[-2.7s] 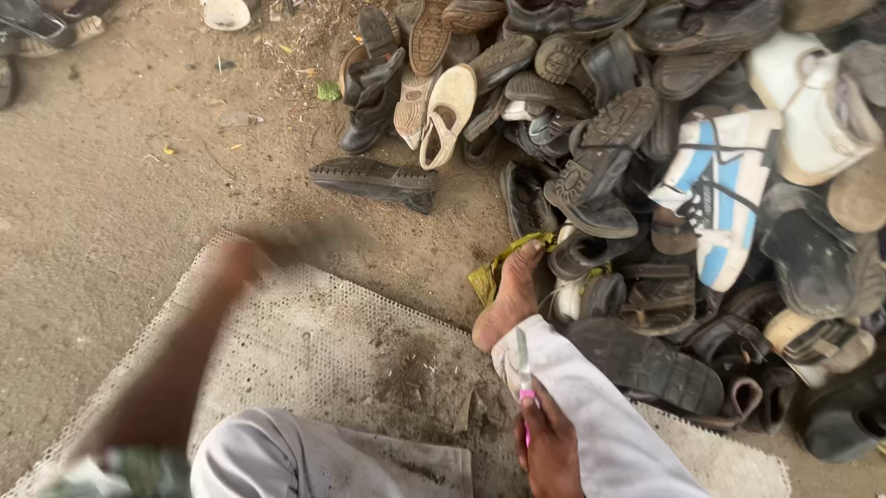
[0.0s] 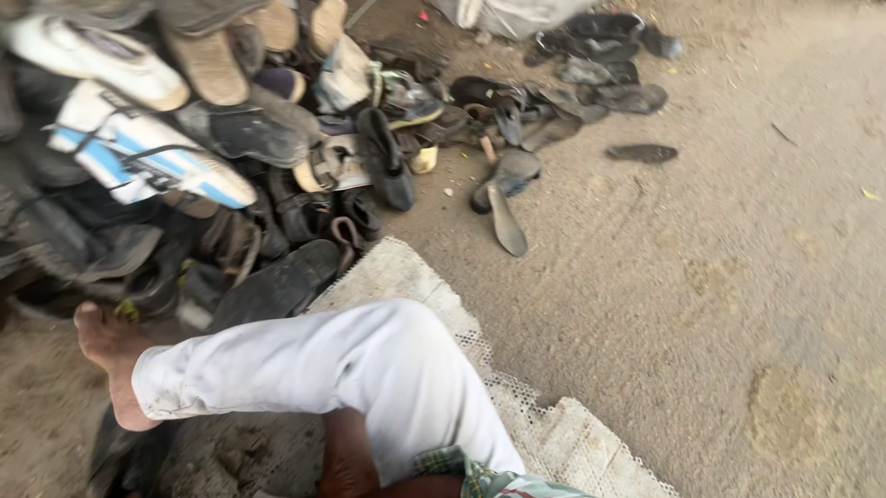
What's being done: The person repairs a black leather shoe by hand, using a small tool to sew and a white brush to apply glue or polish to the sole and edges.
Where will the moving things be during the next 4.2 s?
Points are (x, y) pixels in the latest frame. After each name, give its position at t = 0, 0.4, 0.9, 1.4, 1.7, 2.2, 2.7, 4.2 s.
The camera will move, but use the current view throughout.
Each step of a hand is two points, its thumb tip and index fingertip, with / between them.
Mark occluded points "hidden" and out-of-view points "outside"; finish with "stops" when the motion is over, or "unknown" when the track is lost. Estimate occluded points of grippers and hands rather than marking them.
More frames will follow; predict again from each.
black leather shoe: (127, 454) (133, 475) (99, 494) (107, 488) (94, 497) (104, 497) outside (162, 479)
pink-handled knife: hidden hidden (182, 489) (234, 489) outside outside outside outside
left hand: (174, 473)/(159, 474) outside outside outside outside outside outside outside/(206, 483)
right hand: (76, 348)/(95, 319) (221, 453)/(225, 439) (207, 493)/(204, 478) outside/(219, 488) outside outside outside outside

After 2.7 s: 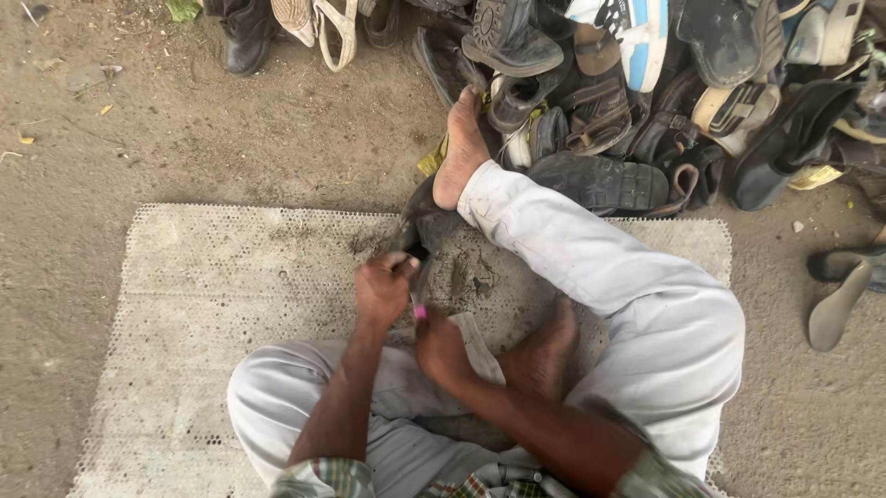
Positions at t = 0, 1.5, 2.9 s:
black leather shoe: (426, 232) (464, 252) (416, 221)
pink-handled knife: (418, 307) (462, 328) (483, 284)
left hand: (414, 259)/(407, 257) (435, 289)/(456, 278) (476, 246)/(458, 252)
right hand: (420, 319)/(418, 319) (466, 338)/(462, 346) (485, 295)/(486, 293)

